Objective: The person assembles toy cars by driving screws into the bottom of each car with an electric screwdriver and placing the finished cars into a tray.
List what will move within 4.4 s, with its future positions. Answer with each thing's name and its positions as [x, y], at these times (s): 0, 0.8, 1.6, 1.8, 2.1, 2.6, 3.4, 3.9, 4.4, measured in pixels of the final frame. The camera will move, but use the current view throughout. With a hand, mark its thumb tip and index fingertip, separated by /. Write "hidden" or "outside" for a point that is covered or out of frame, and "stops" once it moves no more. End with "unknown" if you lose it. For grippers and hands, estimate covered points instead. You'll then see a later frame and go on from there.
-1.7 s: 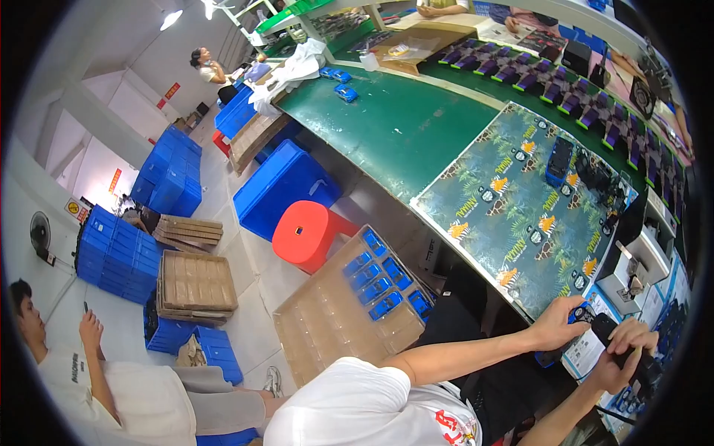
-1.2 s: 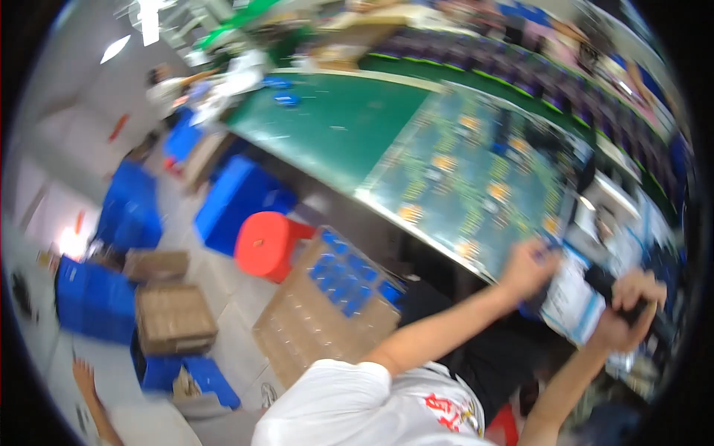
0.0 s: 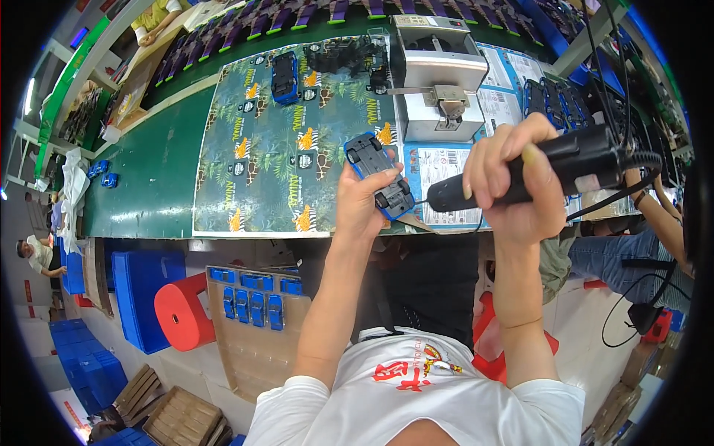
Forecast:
black electric screwdriver: [535, 171] [498, 187] [557, 189] [548, 173] [529, 173] [529, 169] [611, 264] [617, 259] [591, 159]
blue toy car: [378, 175] [383, 174] [399, 183] [394, 180] [345, 146] [140, 183] [110, 191] stops
blue toy car: hidden hidden hidden hidden hidden hidden [557, 176] [540, 184] [406, 209]
left hand: [395, 173]/[375, 148] [392, 170]/[386, 152] [332, 145]/[382, 144] [321, 146]/[381, 140] [378, 164]/[363, 132] [217, 189]/[182, 165] [532, 179]/[519, 154] [545, 179]/[533, 160] [392, 164]/[412, 177]
right hand: [535, 157]/[510, 153] [441, 203]/[451, 188] [541, 176]/[525, 164] [533, 152]/[527, 151] [508, 153]/[512, 152] [521, 152]/[516, 149] [597, 279]/[589, 249] [599, 270]/[597, 247] [601, 140]/[584, 126]

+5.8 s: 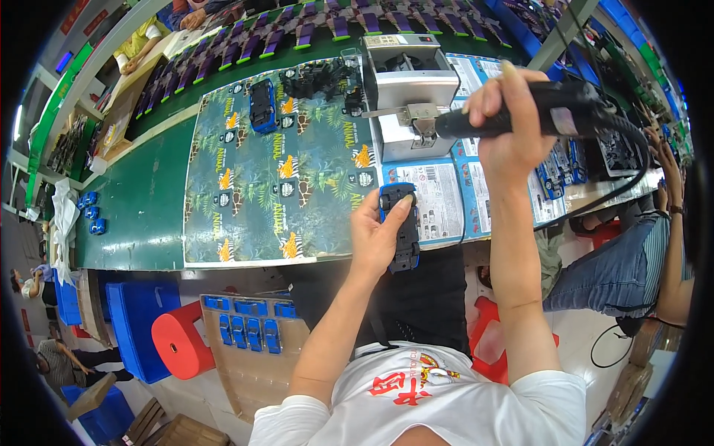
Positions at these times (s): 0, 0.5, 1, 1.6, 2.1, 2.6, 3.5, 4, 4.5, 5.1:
black electric screwdriver: [524, 111] [465, 69] [517, 185] [502, 202] [530, 239] [564, 182] [475, 77] [459, 183] [409, 182] [406, 182]
blue toy car: [399, 226] [400, 227] [401, 227] [402, 229] [404, 228] [388, 213] [338, 194] [331, 187] stops
left hand: [406, 203]/[407, 193] [407, 202]/[406, 193] [411, 201]/[409, 192] [413, 206]/[409, 192] [418, 217]/[407, 196] [400, 209]/[386, 184] [359, 199]/[346, 178] [346, 187]/[337, 173] [343, 179]/[342, 169] [343, 175]/[348, 163]
right hand: [503, 75]/[504, 81] [418, 52]/[430, 80] [515, 169]/[496, 159] [464, 193]/[468, 181] [537, 271]/[525, 228] [608, 184]/[583, 156] [421, 62]/[433, 76] [445, 169]/[426, 167] [336, 209]/[355, 199] [334, 218]/[358, 209]

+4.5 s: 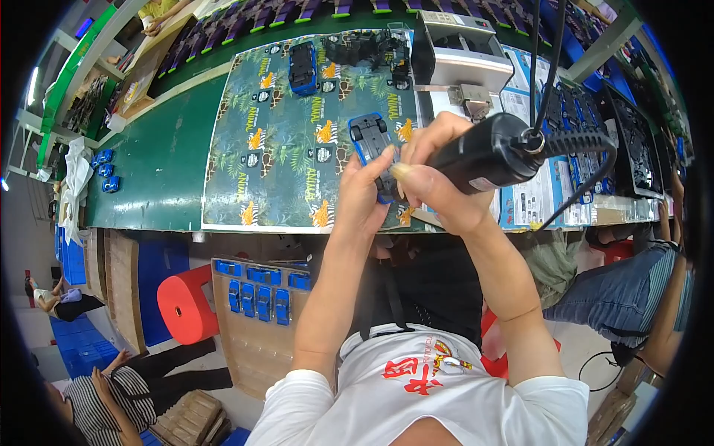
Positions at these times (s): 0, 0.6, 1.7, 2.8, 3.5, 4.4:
black electric screwdriver: [474, 159] [470, 160] [534, 140] [572, 211] [569, 326] [585, 296]
blue toy car: [375, 156] [377, 155] [472, 164] [407, 184] [424, 187] [438, 202]
left hand: [387, 150]/[385, 141] [387, 147]/[392, 136] [470, 186]/[450, 139] [369, 166]/[422, 164] [382, 168]/[430, 170] [411, 177]/[450, 183]
right hand: [395, 176]/[415, 169] [392, 185]/[416, 180] [497, 125]/[499, 112] [616, 196]/[586, 174] [513, 381]/[530, 324] [568, 325]/[523, 306]

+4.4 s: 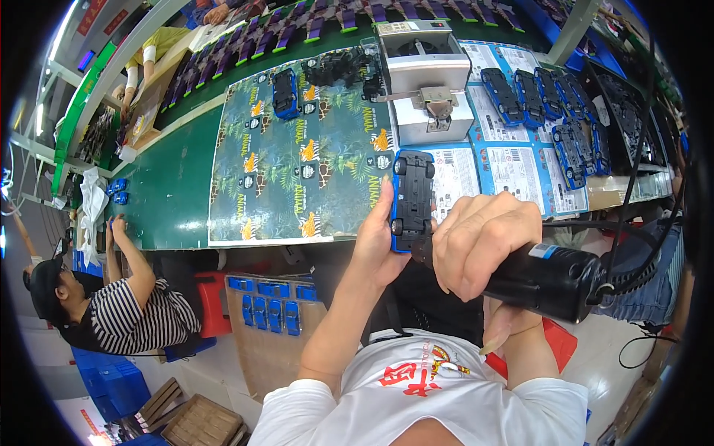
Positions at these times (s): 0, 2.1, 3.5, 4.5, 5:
black electric screwdriver: [519, 273] [537, 162] [530, 139] stops
blue toy car: [412, 202] [320, 171] [322, 180] stops
left hand: [383, 181]/[423, 182] [290, 159]/[339, 156] [292, 169]/[335, 159] stops
right hand: [510, 309]/[472, 292] [514, 178]/[551, 154] [375, 212]/[369, 186] [363, 184]/[348, 159] [376, 184]/[364, 160]

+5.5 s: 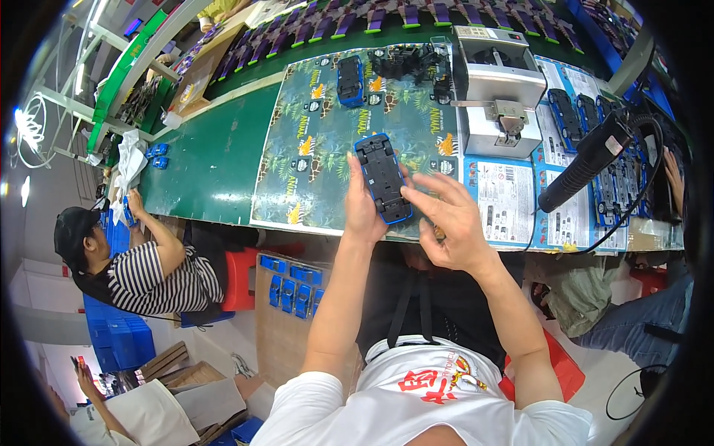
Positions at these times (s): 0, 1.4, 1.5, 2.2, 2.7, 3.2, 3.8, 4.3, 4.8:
black electric screwdriver: [587, 161] [587, 161] [587, 161] [587, 161] [587, 186] [634, 295] [598, 118] [563, 90] [552, 70]
blue toy car: [384, 178] [326, 301] [329, 301] [339, 307] [336, 312] stops
blue toy car: hidden hidden hidden hidden hidden [601, 193] [457, 214] [452, 204] [454, 207]
left hand: [344, 159]/[390, 152] [337, 316]/[321, 302] [339, 314]/[324, 301] [326, 305]/[320, 302] [439, 231]/[436, 217] [609, 190]/[586, 170] [465, 188]/[464, 186] [465, 183]/[462, 176] [468, 188]/[464, 178]
right hand: [433, 220]/[413, 194] [454, 207]/[441, 196] [455, 207]/[443, 196] [592, 216]/[605, 192] [588, 181]/[590, 176] [630, 308]/[640, 276] [606, 97]/[608, 99] [521, 73]/[530, 69] [519, 55]/[530, 73]

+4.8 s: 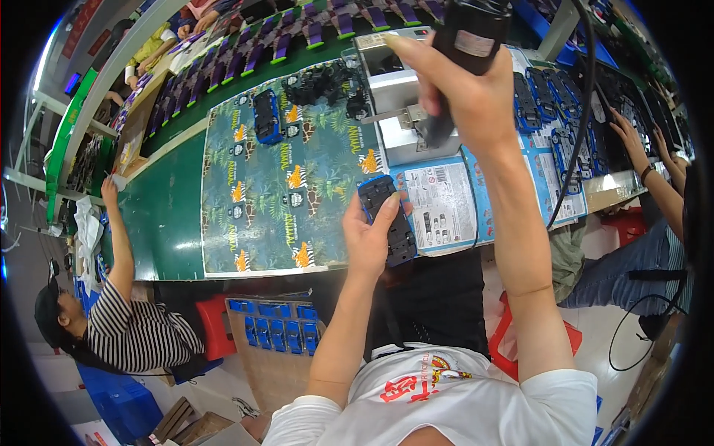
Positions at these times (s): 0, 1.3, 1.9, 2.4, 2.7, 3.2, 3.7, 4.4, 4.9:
black electric screwdriver: [463, 56] [486, 190] [477, 198] [548, 105] [480, 77] [527, 176] [478, 216] [475, 216] [515, 228]
blue toy car: [387, 220] [397, 224] [393, 226] [361, 206] [357, 212] [368, 212] stops
left hand: [396, 198]/[392, 188] [405, 203]/[397, 188] [404, 203]/[394, 185] [362, 193]/[353, 174] [366, 204]/[353, 170] [379, 209]/[369, 174] [380, 208]/[365, 177] [379, 204]/[370, 176] [323, 173]/[375, 168]
right hand: [406, 55]/[424, 71] [409, 189]/[427, 171] [392, 207]/[420, 191] [512, 84]/[517, 87] [423, 69]/[437, 84] [508, 169]/[491, 176] [404, 247]/[422, 236] [396, 255]/[420, 235] [493, 275]/[483, 232]

